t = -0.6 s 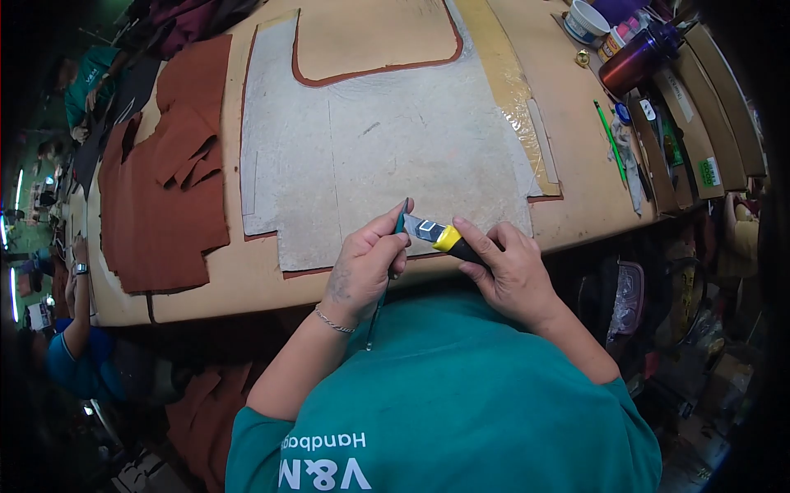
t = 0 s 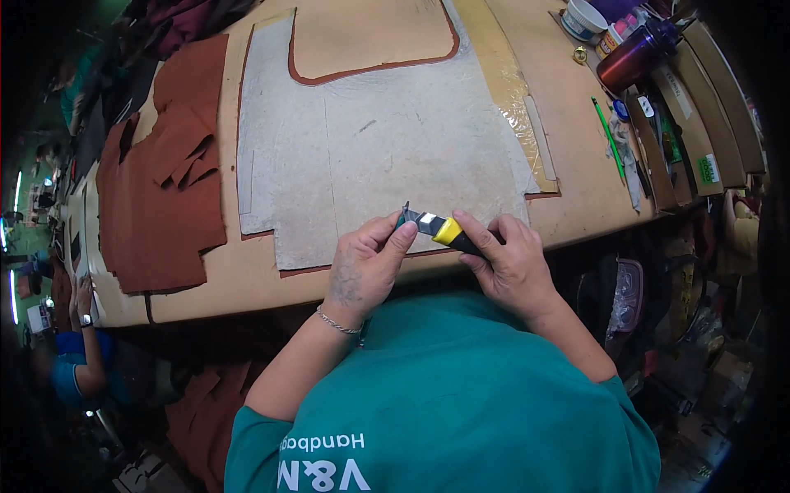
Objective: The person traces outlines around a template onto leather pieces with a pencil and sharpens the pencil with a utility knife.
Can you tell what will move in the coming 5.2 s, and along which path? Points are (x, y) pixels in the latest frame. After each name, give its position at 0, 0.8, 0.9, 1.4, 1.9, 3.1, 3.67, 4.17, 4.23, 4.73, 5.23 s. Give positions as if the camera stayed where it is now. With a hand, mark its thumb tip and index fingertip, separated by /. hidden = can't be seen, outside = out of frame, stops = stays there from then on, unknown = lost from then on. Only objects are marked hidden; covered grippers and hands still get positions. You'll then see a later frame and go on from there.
dark teal pencil: (397, 227) (387, 271) (387, 272) (394, 279) (388, 265) (386, 273) (391, 274) (491, 229) (494, 231) stops
yellow and black utility knife: (454, 235) (448, 238) (449, 239) (477, 201) (452, 240) (468, 220) (507, 218) (530, 258) stops
left hand: (414, 228)/(418, 217) (398, 227)/(411, 207) (398, 228)/(412, 209) (403, 237)/(416, 214) (397, 227)/(406, 202) (396, 239)/(409, 213) (417, 235)/(423, 213) (488, 238)/(482, 229) (490, 241)/(484, 232) (493, 244)/(488, 234) unknown
right hand: (466, 258)/(456, 214) (463, 264)/(451, 218) (463, 265)/(451, 219) (482, 230)/(480, 187) (466, 265)/(456, 217) (478, 251)/(471, 203) (510, 246)/(515, 202) (535, 290)/(546, 251) stops

